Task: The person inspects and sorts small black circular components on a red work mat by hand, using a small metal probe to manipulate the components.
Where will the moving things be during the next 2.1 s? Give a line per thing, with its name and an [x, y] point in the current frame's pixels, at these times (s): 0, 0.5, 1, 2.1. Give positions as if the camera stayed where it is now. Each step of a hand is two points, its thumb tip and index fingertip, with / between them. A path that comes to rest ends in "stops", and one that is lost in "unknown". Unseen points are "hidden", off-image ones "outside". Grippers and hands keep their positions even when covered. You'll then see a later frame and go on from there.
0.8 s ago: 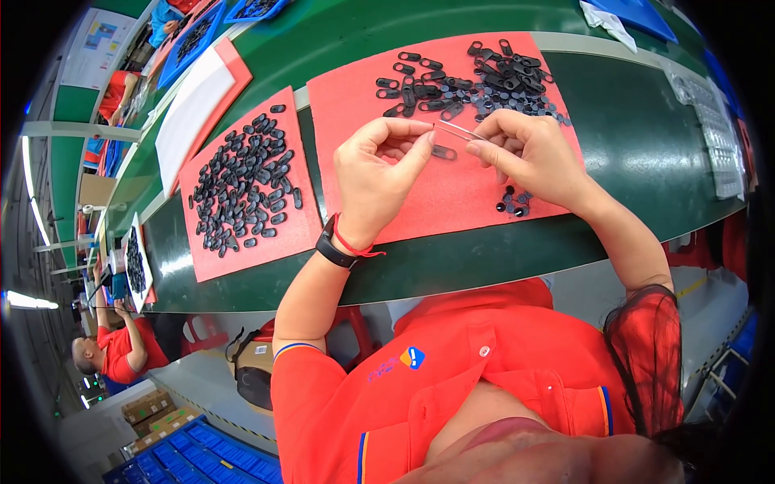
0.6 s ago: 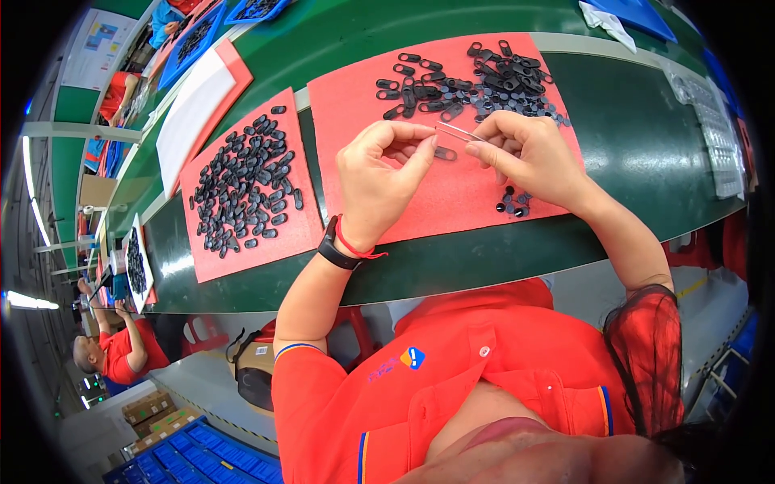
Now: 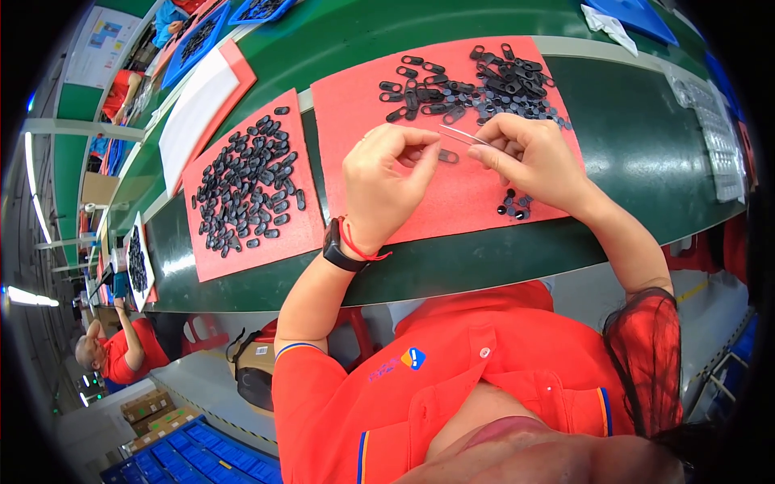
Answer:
thin metal tweezers (probe): [469, 138] [493, 128] [502, 129] [503, 162]
left hand: [435, 145]/[432, 139] [448, 131]/[436, 132] [451, 129]/[453, 126] [452, 154]/[460, 127]
right hand: [480, 152]/[486, 146] [496, 143]/[495, 137] [506, 141]/[506, 132] [511, 176]/[505, 173]

